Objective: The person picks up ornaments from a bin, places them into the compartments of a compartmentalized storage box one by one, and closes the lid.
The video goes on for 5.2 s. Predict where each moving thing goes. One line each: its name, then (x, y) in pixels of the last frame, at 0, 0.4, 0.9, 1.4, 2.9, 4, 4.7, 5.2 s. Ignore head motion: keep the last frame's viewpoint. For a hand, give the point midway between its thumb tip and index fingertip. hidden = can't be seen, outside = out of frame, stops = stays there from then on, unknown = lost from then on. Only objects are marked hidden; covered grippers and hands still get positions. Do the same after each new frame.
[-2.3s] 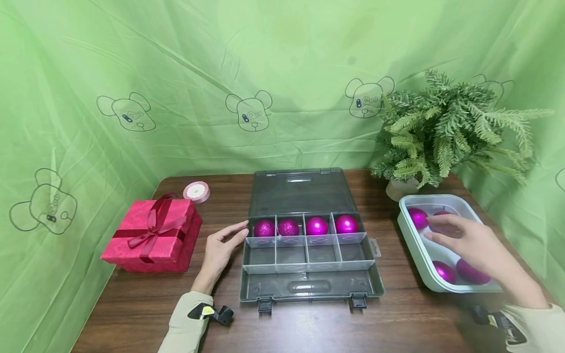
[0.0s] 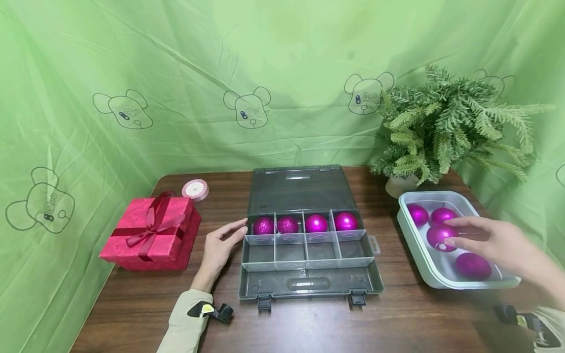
magenta ball ornament: (442, 237) (440, 225) (409, 222) (358, 225) (264, 246) (261, 249) stops
right hand: (450, 233) (450, 224) (417, 220) (362, 222) (260, 244) (255, 249) (273, 244) (314, 228)

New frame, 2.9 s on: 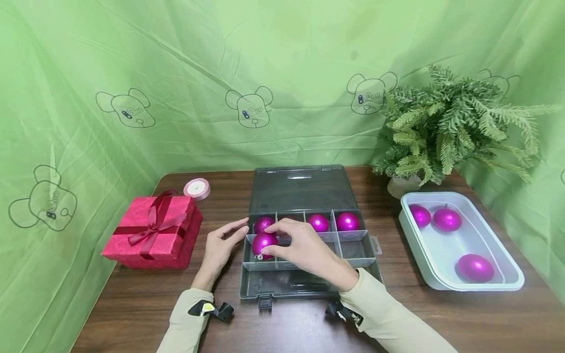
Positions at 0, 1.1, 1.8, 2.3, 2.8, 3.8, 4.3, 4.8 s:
right hand: (261, 244) (256, 248) (274, 243) (315, 228) (372, 218) (442, 222) (465, 242) (475, 262)

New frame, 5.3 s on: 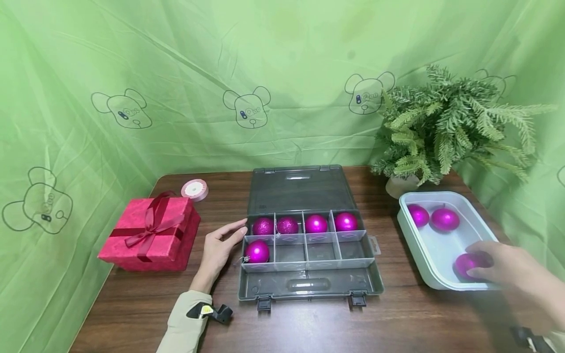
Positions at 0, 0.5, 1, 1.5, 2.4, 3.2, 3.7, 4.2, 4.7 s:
magenta ball ornament: (471, 266) (466, 259) (456, 237) (428, 220) (336, 221) (294, 231) (290, 239) (290, 243) (290, 245)
right hand: (472, 264) (468, 259) (463, 240) (438, 221) (340, 218) (296, 229) (291, 236) (289, 239) (291, 242)

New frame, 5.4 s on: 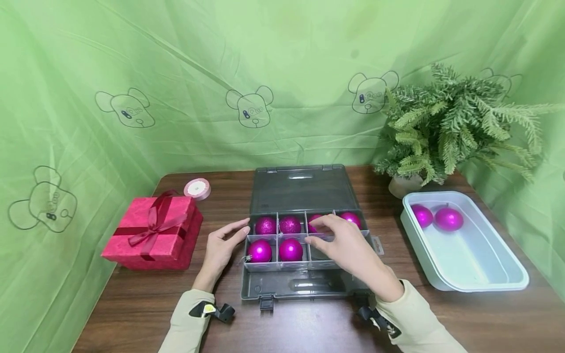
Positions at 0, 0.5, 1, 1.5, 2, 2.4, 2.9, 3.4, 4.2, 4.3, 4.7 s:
right hand: (308, 234) (346, 220) (385, 217) (418, 214) (433, 211) (428, 215) (425, 219) (426, 223) (437, 217) (438, 216) (432, 214)

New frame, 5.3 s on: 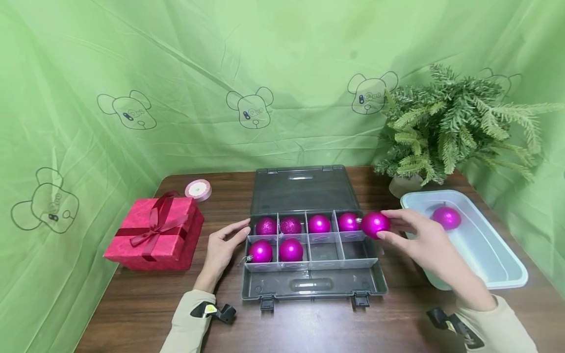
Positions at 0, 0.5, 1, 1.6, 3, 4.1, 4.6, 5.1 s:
magenta ball ornament: (375, 225) (341, 233) (332, 237) (328, 245) (323, 250) stops
right hand: (382, 225) (345, 232) (335, 237) (329, 245) (411, 217) (447, 216) (447, 219) (448, 223)

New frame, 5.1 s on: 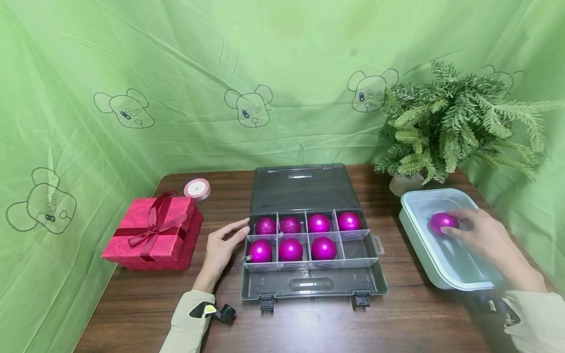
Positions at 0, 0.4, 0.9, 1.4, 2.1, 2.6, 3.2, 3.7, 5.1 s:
magenta ball ornament: (444, 225) (446, 230) (448, 223) (430, 223) (377, 233) (362, 239) (360, 244) (359, 245) (356, 248)
right hand: (449, 222) (450, 224) (452, 220) (432, 221) (377, 233) (361, 237) (358, 241) (356, 244) (372, 214)

